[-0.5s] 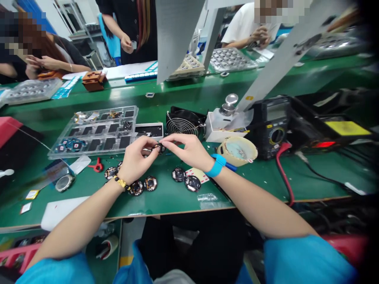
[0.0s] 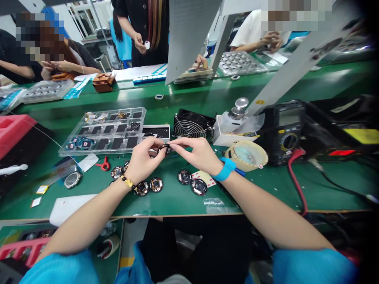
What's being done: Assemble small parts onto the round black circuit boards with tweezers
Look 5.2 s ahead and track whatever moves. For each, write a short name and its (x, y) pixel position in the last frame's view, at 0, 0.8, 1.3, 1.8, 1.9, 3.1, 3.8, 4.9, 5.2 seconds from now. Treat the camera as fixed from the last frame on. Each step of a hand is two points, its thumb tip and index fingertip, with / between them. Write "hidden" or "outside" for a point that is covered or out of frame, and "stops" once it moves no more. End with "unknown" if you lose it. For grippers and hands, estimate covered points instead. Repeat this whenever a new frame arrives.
left hand: (165, 149)/(164, 149) (169, 151)/(165, 150) (168, 151)/(166, 147) (168, 148)/(164, 145) (169, 148)/(163, 144) (167, 144)/(155, 142) (166, 146)/(162, 141) (165, 145)/(163, 139) (166, 145)/(165, 140)
right hand: (172, 146)/(167, 146) (173, 149)/(169, 149) (174, 148)/(172, 149) (174, 146)/(172, 147) (176, 145)/(172, 147) (178, 145)/(174, 146) (174, 144)/(172, 147) (172, 146)/(171, 148) (176, 143)/(174, 148)

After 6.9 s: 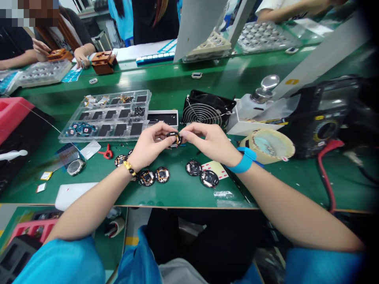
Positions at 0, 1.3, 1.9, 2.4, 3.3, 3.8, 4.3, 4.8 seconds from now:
left hand: (178, 139)/(177, 135) (174, 139)/(176, 134) (171, 141)/(179, 137) (173, 142)/(177, 138) (175, 141)/(175, 136) stops
right hand: (181, 134)/(181, 140) (185, 138)/(185, 142) (186, 142)/(186, 146) (185, 145)/(186, 149) (181, 150)/(182, 153) (186, 142)/(188, 147) (182, 133)/(176, 132) (182, 134)/(178, 135)

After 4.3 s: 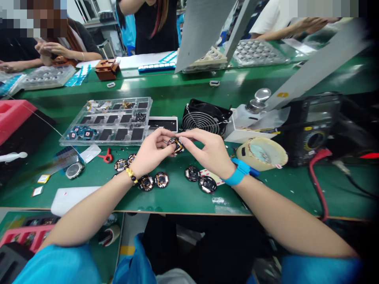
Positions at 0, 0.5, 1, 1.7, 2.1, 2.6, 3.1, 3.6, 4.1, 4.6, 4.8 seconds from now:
right hand: (182, 139)/(177, 138) (182, 140)/(178, 141) (182, 141)/(177, 144) (184, 144)/(179, 146) (182, 135)/(179, 141) (185, 140)/(179, 142) (185, 141)/(179, 142) (185, 139)/(177, 134) (184, 140)/(179, 138) (183, 140)/(177, 140) (183, 141)/(177, 141)

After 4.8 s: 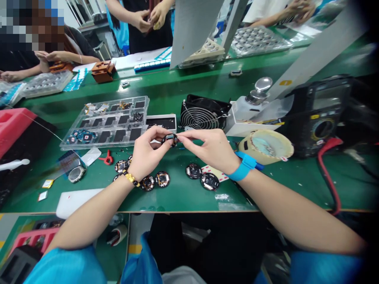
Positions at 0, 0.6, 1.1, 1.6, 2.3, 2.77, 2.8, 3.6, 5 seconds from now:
left hand: (175, 142)/(172, 137) (173, 141)/(171, 139) (174, 143)/(171, 141) (174, 144)/(171, 142) (174, 141)/(172, 138) (173, 143)/(173, 141) (172, 143)/(173, 141) (172, 142)/(175, 136) (179, 148)/(178, 133)
right hand: (181, 139)/(175, 139) (180, 140)/(174, 140) (180, 141)/(174, 141) (180, 142)/(174, 142) (178, 138)/(176, 139) (181, 140)/(180, 144) (181, 141)/(180, 144) (180, 147)/(179, 151) (180, 145)/(178, 148)

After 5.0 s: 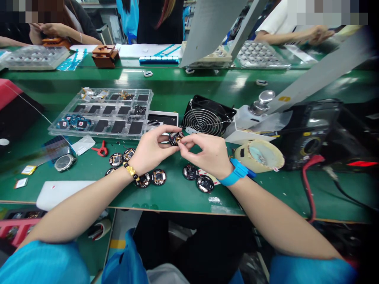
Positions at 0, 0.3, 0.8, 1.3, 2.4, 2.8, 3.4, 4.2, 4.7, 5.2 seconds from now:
round black circuit board: (175, 138) (175, 138) (170, 131) (174, 131) (178, 161) stops
left hand: (181, 147)/(182, 132) (180, 146)/(181, 131) (175, 141)/(176, 125) (178, 142)/(177, 122) (184, 142)/(181, 143) (177, 131)/(181, 145) (178, 138)/(175, 143) (180, 140)/(174, 147) (178, 137)/(176, 141) (177, 140)/(177, 144)
right hand: (182, 144)/(180, 146) (182, 144)/(180, 147) (180, 148)/(178, 151) (190, 137)/(190, 138) (187, 132)/(187, 137) (184, 137)/(185, 141) (184, 140)/(184, 143) (183, 141)/(177, 136) (182, 137)/(182, 140) (183, 138)/(182, 142)

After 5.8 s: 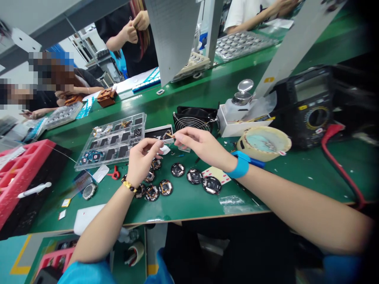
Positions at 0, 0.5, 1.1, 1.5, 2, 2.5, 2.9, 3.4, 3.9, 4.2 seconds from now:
small gold flex cable: (169, 136) (174, 142) (174, 147) (177, 141) (180, 136) (176, 141) (176, 142) (174, 143) (170, 146) (169, 148)
left hand: (164, 142)/(163, 145) (171, 149)/(169, 151) (173, 151)/(169, 153) (172, 152)/(168, 155) (163, 143)/(155, 146) (160, 140)/(161, 146) (166, 144)/(161, 144) (170, 148)/(171, 148) (167, 146)/(167, 149) (170, 148)/(170, 151)
right hand: (175, 138)/(173, 140) (173, 146)/(170, 133) (176, 144)/(174, 131) (179, 137)/(179, 127) (181, 132)/(182, 124) (178, 137)/(177, 132) (177, 138)/(177, 133) (177, 140)/(177, 136) (176, 145)/(173, 146) (175, 149)/(171, 150)

